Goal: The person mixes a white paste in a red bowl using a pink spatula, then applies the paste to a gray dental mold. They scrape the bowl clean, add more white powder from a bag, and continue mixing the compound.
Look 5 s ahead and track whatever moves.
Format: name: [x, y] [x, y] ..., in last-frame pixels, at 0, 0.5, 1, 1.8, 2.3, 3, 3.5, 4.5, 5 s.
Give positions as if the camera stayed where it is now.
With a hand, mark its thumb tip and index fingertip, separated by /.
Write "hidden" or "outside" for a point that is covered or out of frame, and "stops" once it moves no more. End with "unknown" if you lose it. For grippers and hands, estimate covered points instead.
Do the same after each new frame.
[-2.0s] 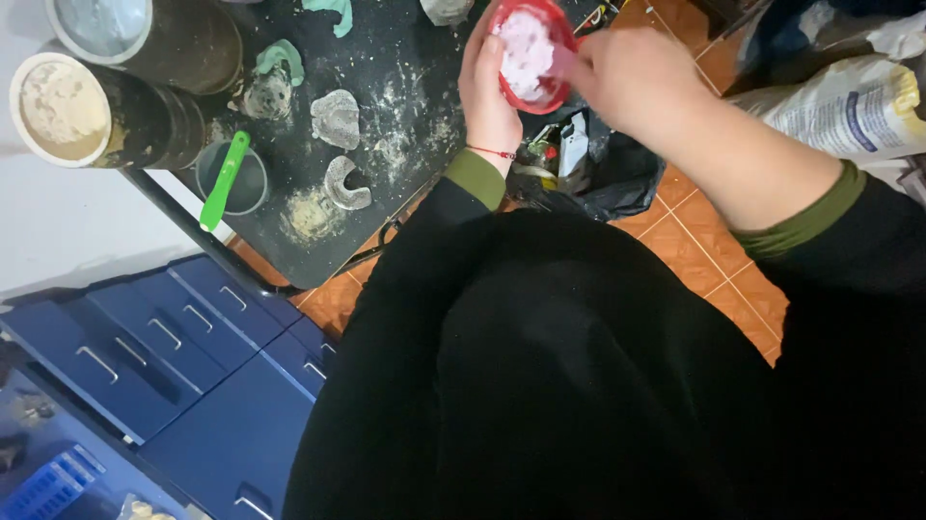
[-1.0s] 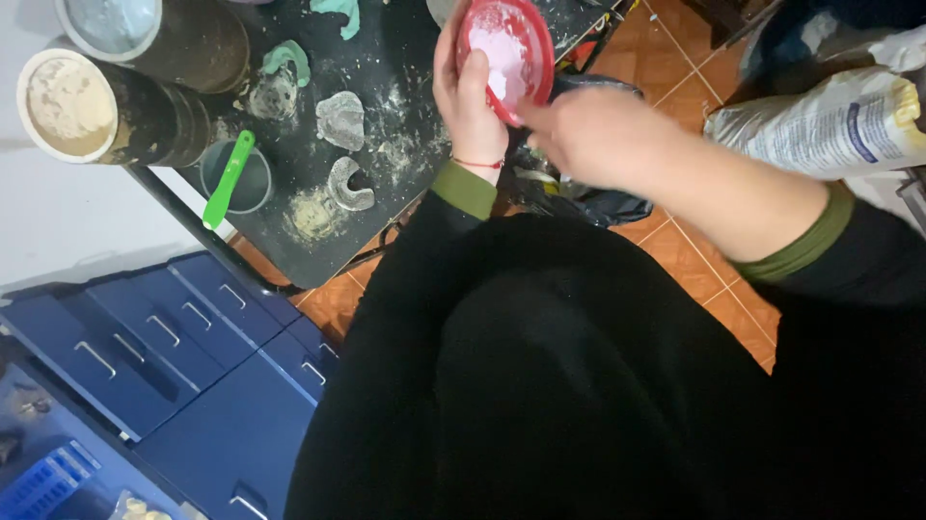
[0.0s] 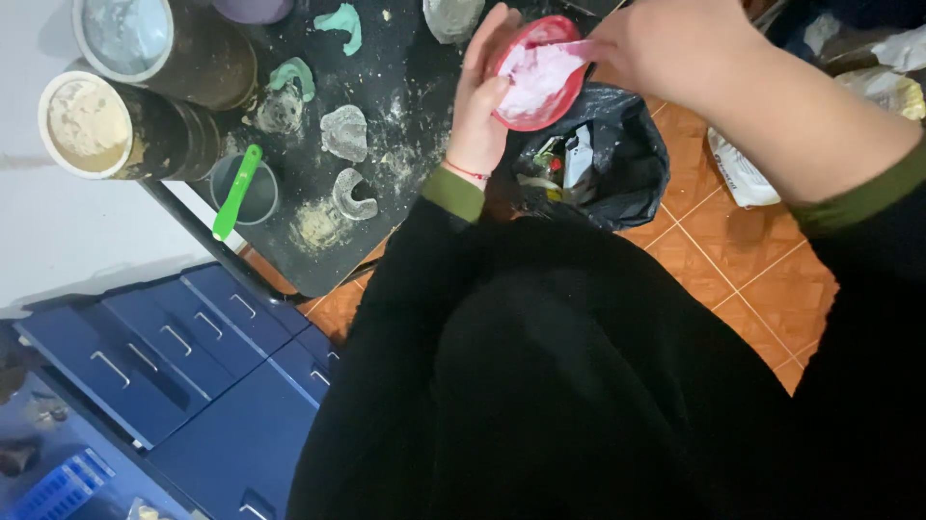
red mixing bowl: [537, 74] [503, 64] [518, 59] [499, 53] [525, 64] [508, 53] [516, 45] [517, 42] [530, 46]
pink spatula: [576, 51] [535, 104] [546, 62] [521, 82] [543, 13] [563, 49] [559, 70] [546, 23] outside
left hand: [500, 82]/[500, 13] [458, 53]/[470, 23] [478, 53]/[479, 19] [472, 55]/[464, 3] [504, 44]/outside [473, 35]/[468, 6] [466, 49]/[464, 2] [495, 33]/outside [514, 30]/outside
right hand: [589, 54]/[608, 37] [545, 117]/[546, 118] [590, 99]/[555, 55] [546, 107]/[526, 78] [604, 32]/[585, 9] [583, 68]/[580, 60] [565, 91]/[553, 76] [582, 63]/[561, 18] [623, 11]/outside

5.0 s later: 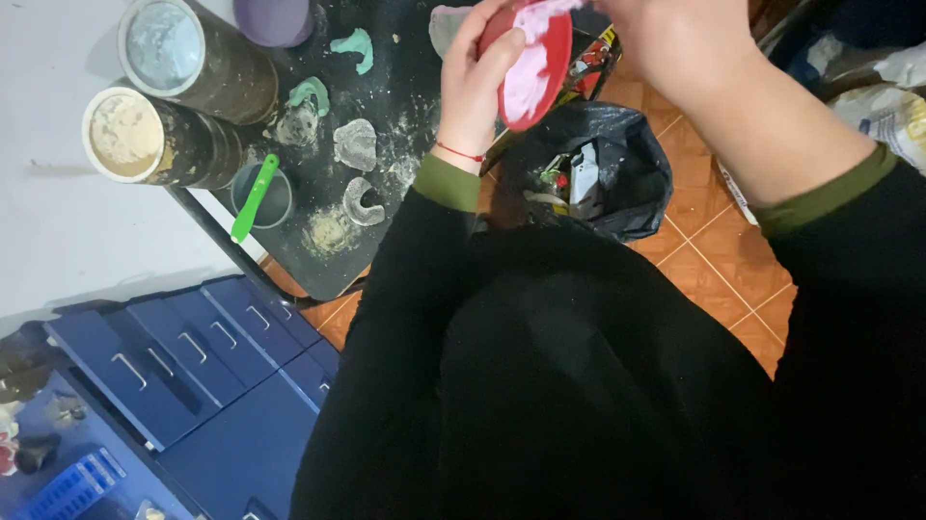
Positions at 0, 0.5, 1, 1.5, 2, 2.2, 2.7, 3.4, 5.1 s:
red mixing bowl: [530, 62] [545, 65] [502, 55] [507, 60] [518, 56] [529, 68] [512, 61] [479, 61] [471, 64]
pink spatula: [564, 6] [542, 66] [523, 115] [517, 103] [528, 90] [576, 16] [569, 26] [517, 105] [626, 72]
left hand: [514, 48]/[511, 7] [514, 39]/[517, 3] [467, 79]/[456, 16] [482, 44]/[468, 12] [500, 53]/[482, 6] [512, 67]/[504, 16] [499, 63]/[499, 15] [447, 61]/[443, 18] [414, 40]/[448, 11]

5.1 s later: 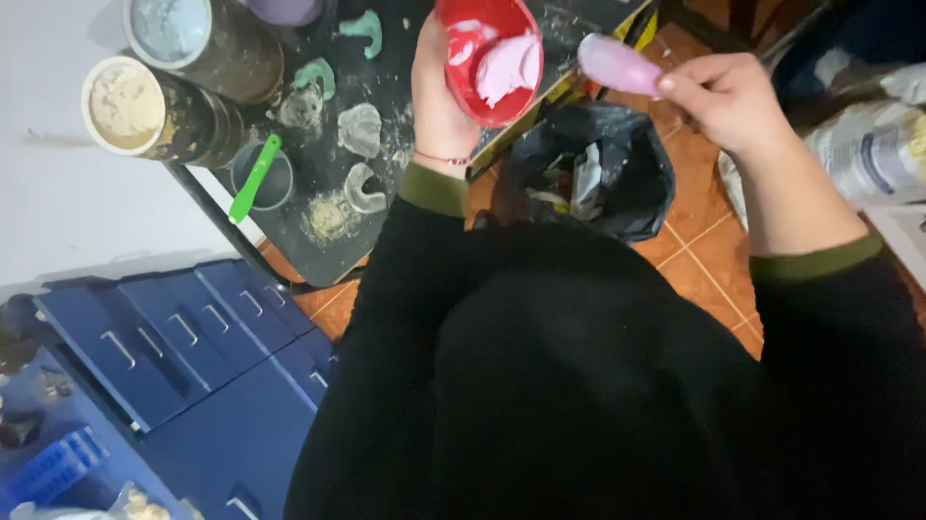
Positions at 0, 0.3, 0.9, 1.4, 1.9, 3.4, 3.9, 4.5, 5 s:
red mixing bowl: [491, 59] [544, 73] [565, 55] [545, 46] [542, 41] [535, 35] [486, 70] [472, 120] [472, 120]
pink spatula: [644, 77] [625, 76] [587, 75] [546, 74] [542, 69] hidden [509, 128] [552, 103] [553, 107]
left hand: [435, 31]/[470, 4] [518, 39]/[528, 6] [530, 30]/[537, 1] [497, 27]/outside [500, 24]/outside [494, 25]/outside [419, 79]/[444, 32] [408, 107]/[404, 83] [398, 168]/[370, 114]

